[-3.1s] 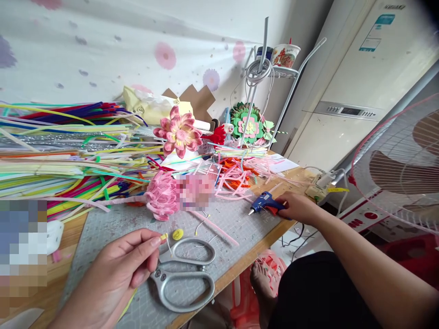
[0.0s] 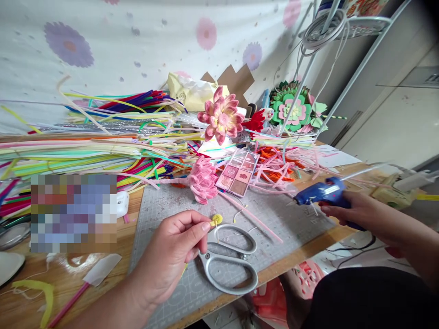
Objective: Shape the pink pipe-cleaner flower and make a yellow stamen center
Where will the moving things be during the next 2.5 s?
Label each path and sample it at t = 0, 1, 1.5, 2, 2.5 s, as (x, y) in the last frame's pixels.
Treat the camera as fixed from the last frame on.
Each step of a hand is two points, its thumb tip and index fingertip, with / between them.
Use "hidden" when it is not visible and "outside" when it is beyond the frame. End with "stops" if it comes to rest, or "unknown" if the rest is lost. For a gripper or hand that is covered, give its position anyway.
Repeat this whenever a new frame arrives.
blue hot glue gun: (325, 194) (315, 209) stops
long yellow paper strip: (187, 266) (218, 237) stops
left hand: (211, 221)/(212, 230) (218, 232)/(219, 241) (218, 232)/(218, 242) stops
right hand: (314, 205)/(320, 211) (218, 243)/(224, 238) (223, 235)/(226, 236) (217, 252)/(226, 236) (214, 247)/(217, 238)

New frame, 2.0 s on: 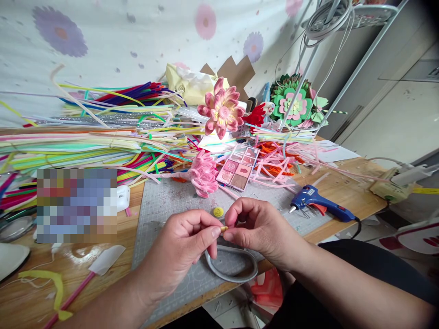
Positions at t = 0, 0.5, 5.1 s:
long yellow paper strip: (223, 229) (222, 228) (178, 257)
left hand: (222, 225)/(224, 234) (220, 225)/(221, 235) (199, 200)/(196, 208)

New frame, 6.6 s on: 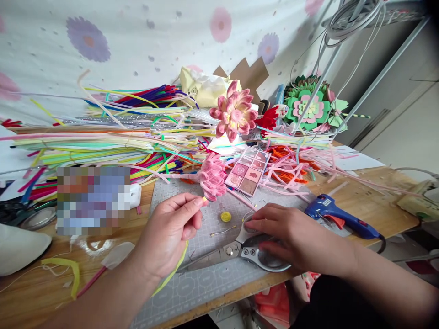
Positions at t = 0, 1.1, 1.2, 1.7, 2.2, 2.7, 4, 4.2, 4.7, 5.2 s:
silver scissors: (241, 249) (213, 265) stops
long yellow paper strip: (180, 260) hidden hidden outside (158, 283) (164, 261) (165, 277) stops
white paper scrap: (118, 255) (118, 255) (114, 260) (146, 239) stops
short white stamen thread: hidden hidden hidden hidden hidden hidden (242, 234) (242, 234) (241, 240) (247, 225)
right hand: (260, 243)/(248, 236) (107, 262)/(112, 241) (108, 259)/(111, 241) (225, 186)/(220, 188) (264, 215)/(259, 216) (257, 212)/(256, 215) (267, 202)/(270, 208) (272, 225)/(270, 229) (245, 236)/(237, 238) (267, 199)/(265, 203)

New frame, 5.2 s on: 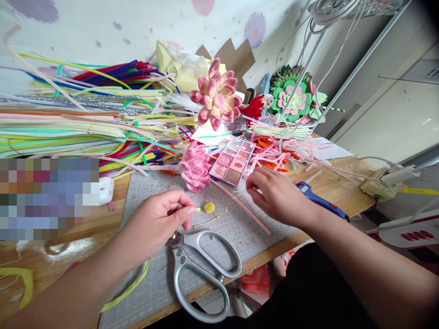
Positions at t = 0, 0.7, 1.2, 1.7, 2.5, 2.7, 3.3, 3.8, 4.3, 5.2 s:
blue hot glue gun: (313, 196) (313, 196) (313, 196) (313, 196) (313, 196) (313, 196) (313, 196) (304, 194) (287, 204) (262, 217)
long yellow paper strip: (141, 277) (147, 273) (157, 276) (154, 278) (144, 288) (145, 286) (149, 279) (160, 263) (157, 259) (193, 211)
short white stamen thread: (229, 216) (240, 191) (201, 210) (198, 217) (205, 232) (204, 233) (200, 235) (190, 220) (188, 215) (189, 220)
left hand: (195, 208)/(192, 215) (197, 204)/(193, 214) (196, 200)/(194, 208) (198, 203)/(193, 213) (203, 210)/(202, 227) (206, 216)/(204, 222) (200, 213)/(198, 223) (192, 203)/(188, 212) (190, 202)/(189, 215) (190, 209)/(192, 222)
right hand: (250, 188)/(248, 192) (245, 184)/(247, 189) (210, 211)/(210, 215) (204, 225)/(204, 224) (201, 215)/(205, 217) (204, 214)/(207, 214) (222, 207)/(217, 211) (321, 208)/(312, 205) (276, 229)/(277, 222) (244, 224)/(264, 234)

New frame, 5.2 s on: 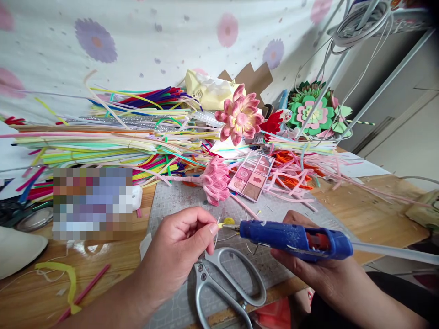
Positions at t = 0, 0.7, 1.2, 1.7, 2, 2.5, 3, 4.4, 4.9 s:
blue hot glue gun: (296, 240) (340, 195) (341, 220) stops
long yellow paper strip: (220, 226) (190, 274) (194, 279) (194, 277) (193, 276) (192, 278) (193, 277) (223, 222) (225, 224)
short white stamen thread: (217, 234) (218, 235) (222, 235) (219, 218) (221, 218) (220, 224) hidden hidden hidden
left hand: (217, 223)/(219, 237) (220, 223)/(219, 234) (226, 222)/(222, 233) (222, 216)/(217, 223) (220, 215)/(217, 222) (219, 216)/(217, 222) (221, 219)/(219, 232) (221, 222)/(225, 232) (223, 227)/(225, 238)
right hand: (272, 245)/(294, 258) (321, 214)/(336, 216) (301, 213)/(294, 212) (215, 230)/(224, 236) (224, 226)/(230, 234) (226, 221)/(223, 228) (223, 230)/(221, 227) (225, 222)/(221, 225) (231, 221)/(224, 225)

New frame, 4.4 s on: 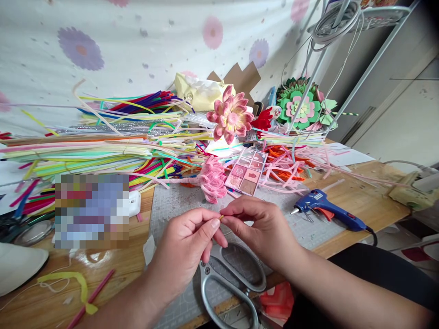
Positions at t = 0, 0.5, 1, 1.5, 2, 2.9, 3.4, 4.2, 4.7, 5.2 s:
left hand: (219, 217)/(224, 226) (221, 221)/(224, 232) (221, 219)/(221, 234) (222, 221)/(223, 231) (223, 222)/(224, 231) (218, 225)/(227, 226) (220, 225)/(225, 231) (220, 223)/(224, 232) (221, 224)/(223, 235) (221, 227)/(224, 236)

